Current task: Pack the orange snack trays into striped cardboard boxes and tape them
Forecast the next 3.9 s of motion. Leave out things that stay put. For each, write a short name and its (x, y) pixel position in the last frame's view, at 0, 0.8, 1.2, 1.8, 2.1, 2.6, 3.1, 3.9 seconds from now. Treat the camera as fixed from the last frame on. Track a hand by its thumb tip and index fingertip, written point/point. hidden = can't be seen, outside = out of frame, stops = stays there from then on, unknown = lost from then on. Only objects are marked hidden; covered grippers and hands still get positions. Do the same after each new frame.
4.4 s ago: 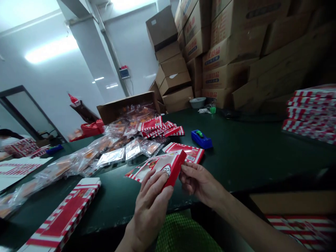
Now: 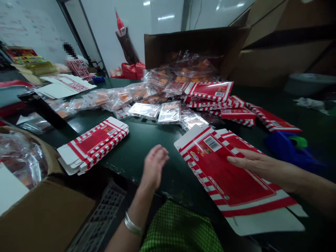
red and white striped cardboard box: (232, 196) (225, 214) (220, 212) outside outside outside outside outside
left hand: (174, 149)/(174, 147) (227, 203)/(211, 173) (220, 200)/(207, 173) (213, 221)/(190, 178) (208, 211)/(200, 197) (208, 213)/(201, 207) (222, 233)/(214, 229) (229, 245)/(227, 233)

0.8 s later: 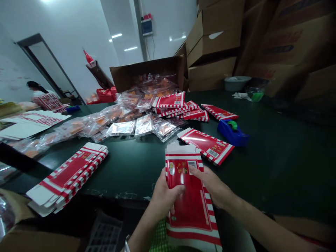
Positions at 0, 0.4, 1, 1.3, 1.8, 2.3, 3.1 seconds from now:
red and white striped cardboard box: (189, 196) (186, 196) (193, 233) outside outside outside outside
left hand: (187, 186)/(177, 168) (183, 186)/(175, 168) (179, 205)/(166, 178) (176, 199)/(173, 191) (177, 201)/(174, 199) (188, 212)/(183, 212) (193, 219)/(191, 210)
right hand: (189, 166)/(182, 163) (193, 171)/(187, 166) (201, 197)/(202, 178) (209, 208)/(203, 189) (215, 208)/(218, 204) (213, 222)/(218, 221) (237, 231)/(227, 228)

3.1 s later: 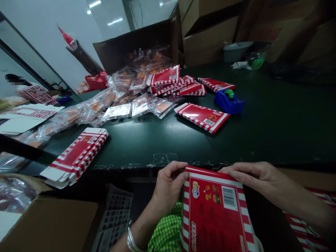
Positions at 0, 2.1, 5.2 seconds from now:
red and white striped cardboard box: (216, 216) (190, 171) (163, 87)
red and white striped cardboard box: (76, 153) (76, 153) (133, 136)
left hand: (189, 172)/(188, 167) (177, 143)/(174, 150) (109, 124)/(112, 124)
right hand: (226, 174)/(218, 176) (233, 100)/(233, 103) (133, 121)/(133, 116)

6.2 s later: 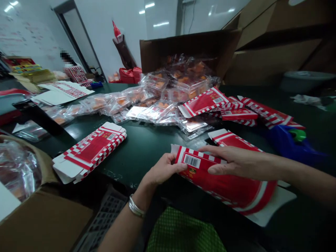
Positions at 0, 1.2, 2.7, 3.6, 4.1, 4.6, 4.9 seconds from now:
red and white striped cardboard box: (228, 178) (229, 222) (248, 208) (262, 206) (258, 223) (247, 218) (249, 246)
left hand: (191, 168)/(192, 163) (210, 204)/(191, 171) (204, 182)/(207, 183) (243, 209)/(222, 178) (252, 229)/(231, 196) (247, 228)/(233, 201) (237, 247)/(232, 230)
right hand: (206, 170)/(197, 157) (229, 192)/(212, 177) (222, 184)/(209, 162) (256, 168)/(248, 159) (262, 204)/(258, 181) (280, 250)/(246, 211) outside/(243, 224)

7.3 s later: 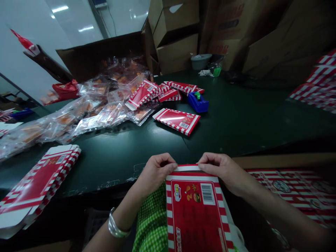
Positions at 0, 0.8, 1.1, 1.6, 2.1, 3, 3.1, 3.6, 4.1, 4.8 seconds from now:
red and white striped cardboard box: (197, 212) (201, 214) (200, 215) (196, 208) (199, 206) (200, 209) (200, 209) (197, 206) (199, 208) (201, 205)
left hand: (179, 163)/(176, 170) (181, 172)/(180, 165) (181, 171)/(179, 169) (175, 170)/(174, 164) (178, 171)/(178, 166) (183, 174)/(183, 160) (183, 173)/(182, 161) (180, 172)/(176, 165) (179, 174)/(173, 170) (183, 173)/(178, 161)
right hand: (196, 165)/(201, 169) (199, 170)/(204, 177) (205, 173)/(208, 182) (218, 168)/(207, 161) (206, 165)/(210, 168) (190, 166)/(197, 175) (190, 167)/(196, 176) (191, 166)/(192, 172) (189, 167)/(190, 175) (187, 166)/(193, 171)

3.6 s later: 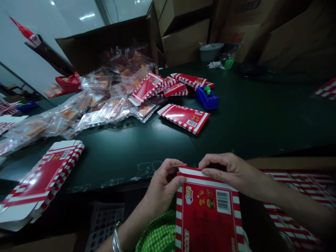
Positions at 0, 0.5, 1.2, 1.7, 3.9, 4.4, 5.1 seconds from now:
red and white striped cardboard box: (207, 216) (211, 219) (212, 214) (213, 214) hidden hidden (176, 147)
right hand: (200, 171)/(201, 176) (199, 172)/(199, 180) (196, 170)/(202, 175) (194, 169)/(205, 174) (215, 92)/(214, 93) (211, 97)/(210, 100) (220, 94)/(221, 102)

